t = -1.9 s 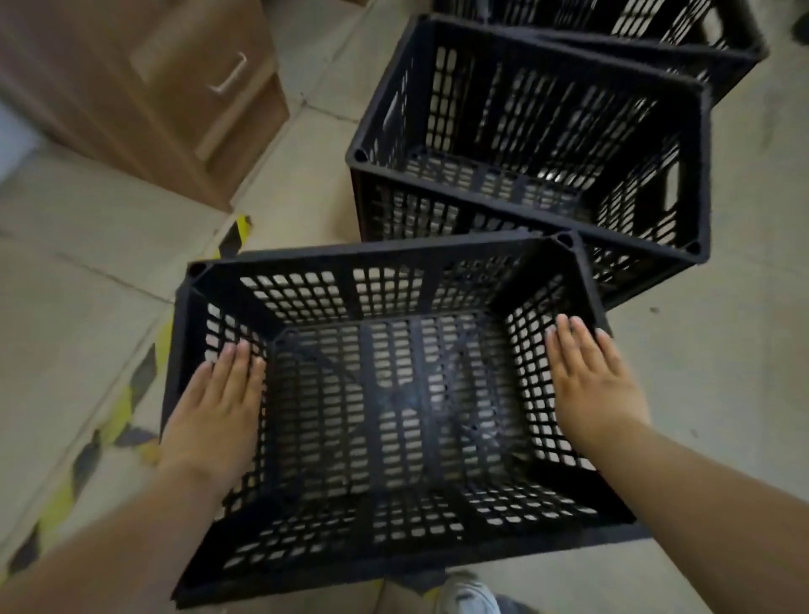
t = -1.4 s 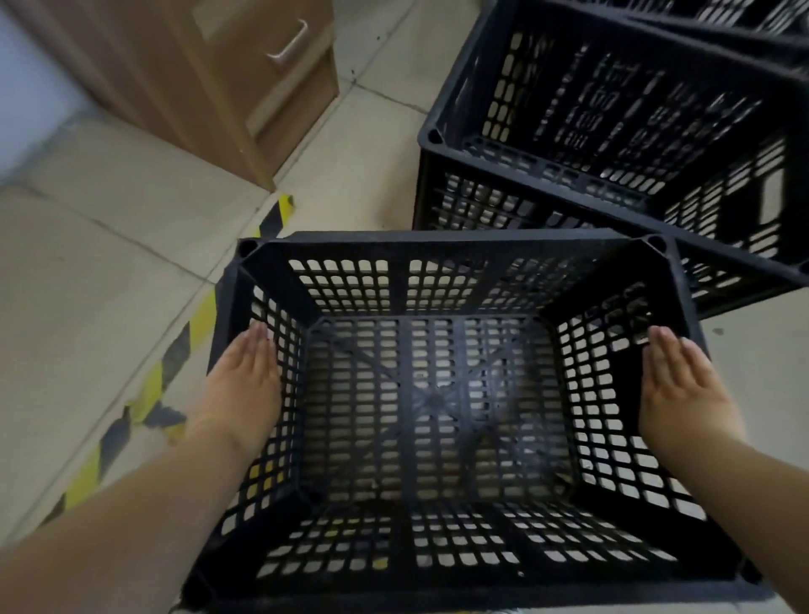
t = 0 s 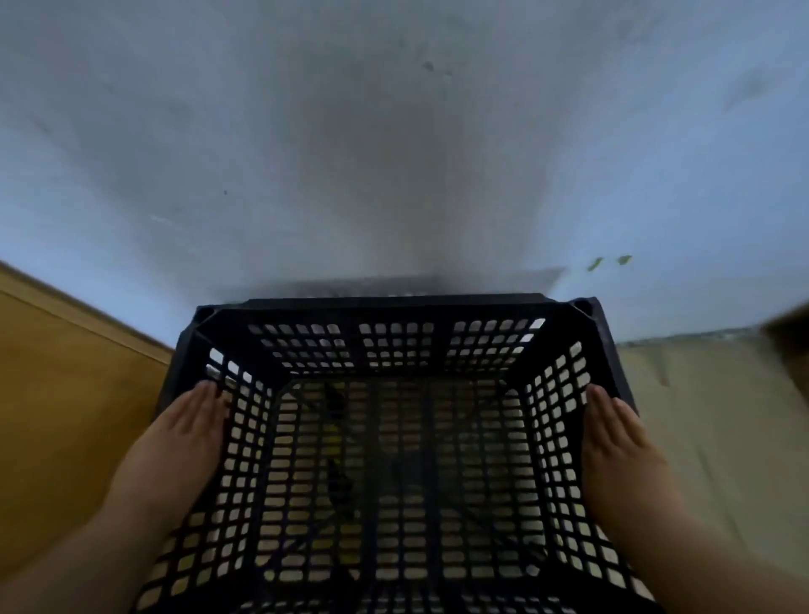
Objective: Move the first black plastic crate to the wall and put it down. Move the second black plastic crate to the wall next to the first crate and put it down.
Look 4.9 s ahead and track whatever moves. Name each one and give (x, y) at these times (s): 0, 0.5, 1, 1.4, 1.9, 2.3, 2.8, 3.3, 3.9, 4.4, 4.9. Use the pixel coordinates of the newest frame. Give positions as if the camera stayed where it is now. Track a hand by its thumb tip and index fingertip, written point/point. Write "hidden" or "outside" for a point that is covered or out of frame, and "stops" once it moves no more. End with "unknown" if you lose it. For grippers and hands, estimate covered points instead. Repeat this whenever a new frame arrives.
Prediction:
black plastic crate: (398, 456) (359, 448) (322, 428) stops
left hand: (192, 459)/(225, 396) (202, 450)/(215, 396) (359, 404)/(377, 344) unknown
right hand: (578, 468)/(588, 437) (492, 450)/(499, 397) (765, 582)/(739, 441) unknown

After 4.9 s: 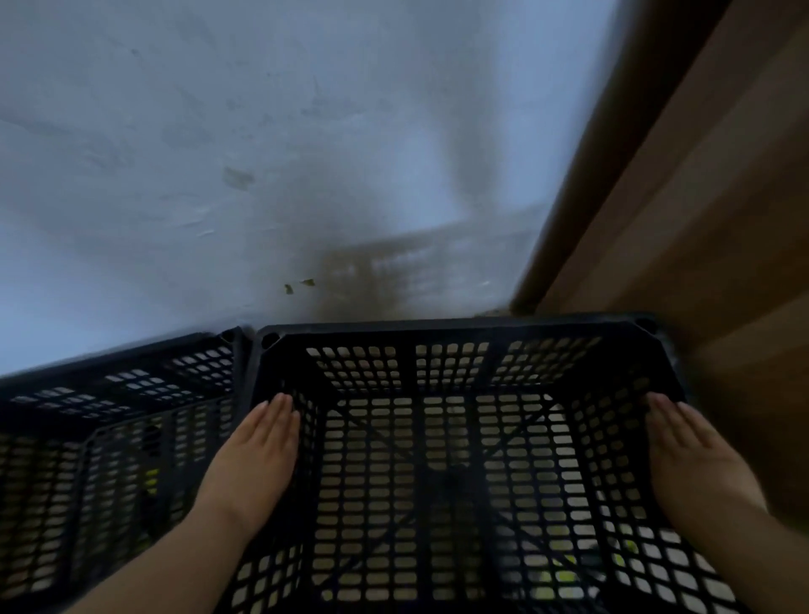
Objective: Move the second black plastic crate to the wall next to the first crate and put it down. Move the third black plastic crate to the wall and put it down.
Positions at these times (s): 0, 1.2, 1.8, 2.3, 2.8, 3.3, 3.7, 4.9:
black plastic crate: (455, 468) (422, 403) (438, 368) stops
left hand: (285, 449)/(302, 400) (336, 379)/(343, 333) outside unknown
right hand: (655, 468)/(629, 423) (561, 360)/(560, 319) outside unknown

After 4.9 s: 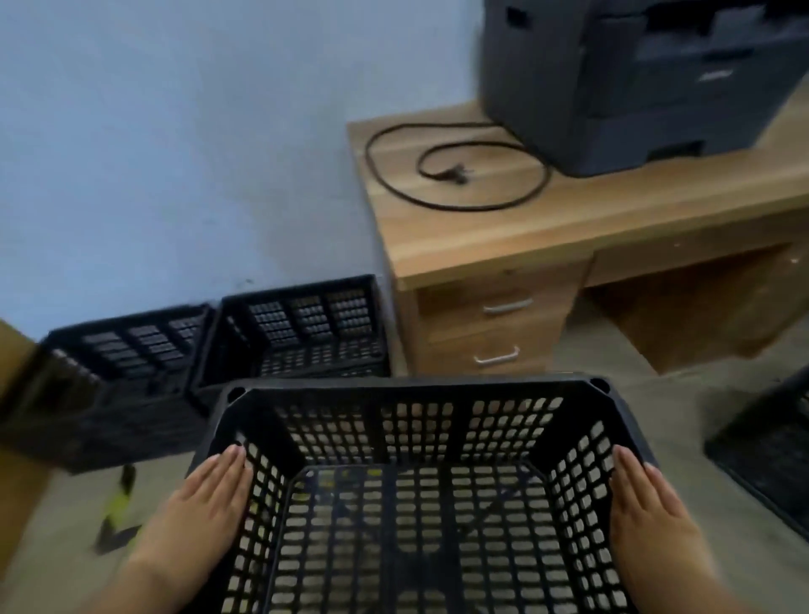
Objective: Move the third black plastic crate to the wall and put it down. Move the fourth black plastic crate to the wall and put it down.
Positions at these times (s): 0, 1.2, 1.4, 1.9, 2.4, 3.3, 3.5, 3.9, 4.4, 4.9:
black plastic crate: (420, 513) (40, 315) (43, 306) (50, 315) (37, 323) stops
black plastic crate: (771, 449) (771, 449) (771, 449) (771, 449) (771, 449) (771, 449) (771, 449) (771, 449) (771, 449) outside
left hand: (230, 503)/(256, 452) outside outside outside outside/(4, 247) (424, 450)/(453, 391) (585, 469)/(583, 412) outside outside outside
right hand: (595, 494)/(608, 478) (135, 273)/(144, 255) (124, 270)/(137, 255) (108, 277)/(137, 278) (103, 252)/(129, 240) (624, 572)/(743, 550) outside outside outside outside

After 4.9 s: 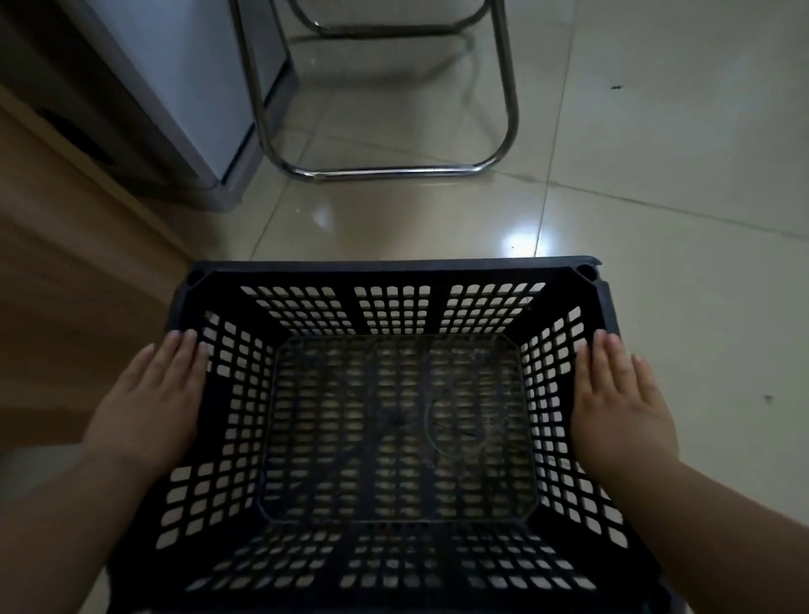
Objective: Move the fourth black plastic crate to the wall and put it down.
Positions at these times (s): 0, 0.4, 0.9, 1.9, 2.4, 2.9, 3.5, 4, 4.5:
black plastic crate: (394, 424) (398, 425) outside hidden hidden hidden hidden hidden hidden
left hand: (200, 397)/(203, 334) (196, 396)/(226, 343) outside unknown
right hand: (587, 397)/(579, 336) (590, 389)/(570, 335) (606, 538)/(558, 425) unknown

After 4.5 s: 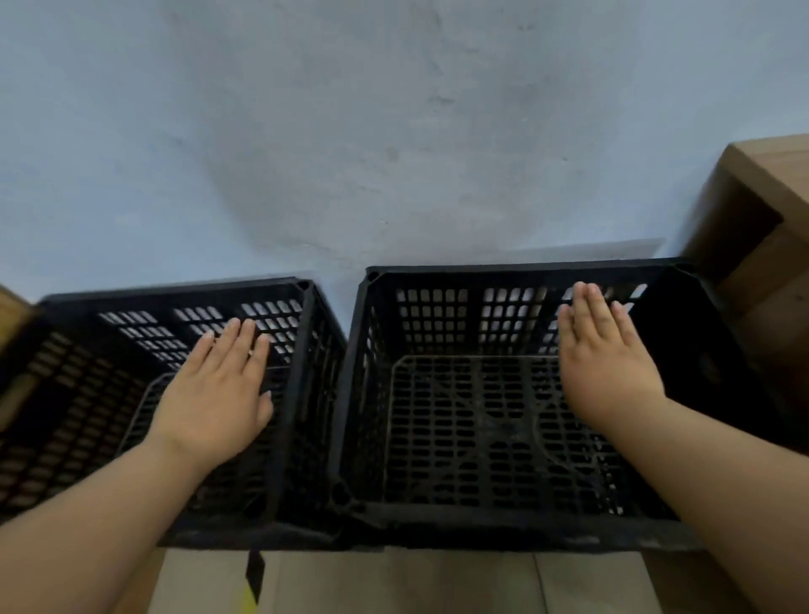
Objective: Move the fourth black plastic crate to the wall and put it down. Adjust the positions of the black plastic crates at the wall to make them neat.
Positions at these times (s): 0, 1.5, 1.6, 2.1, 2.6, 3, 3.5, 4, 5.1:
black plastic crate: (164, 405) (239, 415) (239, 417) (232, 419) (216, 423) (209, 421) (191, 425) (187, 424) (274, 349)
left hand: (252, 413)/(247, 354) (24, 407)/(35, 353) (30, 408)/(41, 353) (31, 403)/(39, 350) (33, 402)/(35, 349) (35, 407)/(34, 350) (26, 403)/(23, 348) (29, 405)/(32, 348) (393, 354)/(378, 300)
right hand: (571, 345)/(570, 289) (303, 382)/(311, 341) (312, 393)/(317, 349) (311, 400)/(314, 351) (301, 400)/(305, 354) (298, 397)/(303, 352) (285, 398)/(293, 353) (294, 393)/(299, 347) (696, 347)/(703, 298)

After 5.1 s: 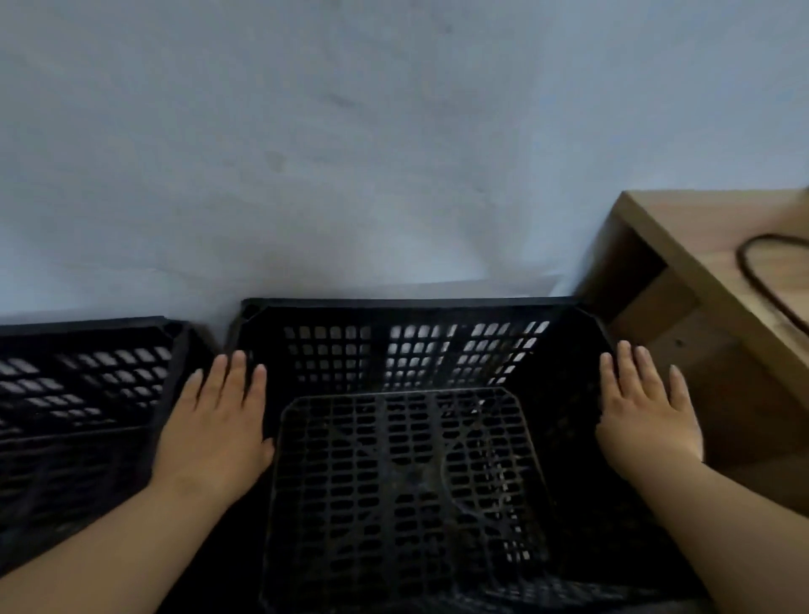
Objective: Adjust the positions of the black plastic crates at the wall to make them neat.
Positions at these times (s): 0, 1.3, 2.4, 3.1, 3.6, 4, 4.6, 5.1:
black plastic crate: (417, 449) outside hidden outside outside outside outside outside
left hand: (279, 417)/(260, 346) (122, 572)/(188, 450) unknown
right hand: (605, 395)/(609, 343) (761, 490)/(743, 415) unknown

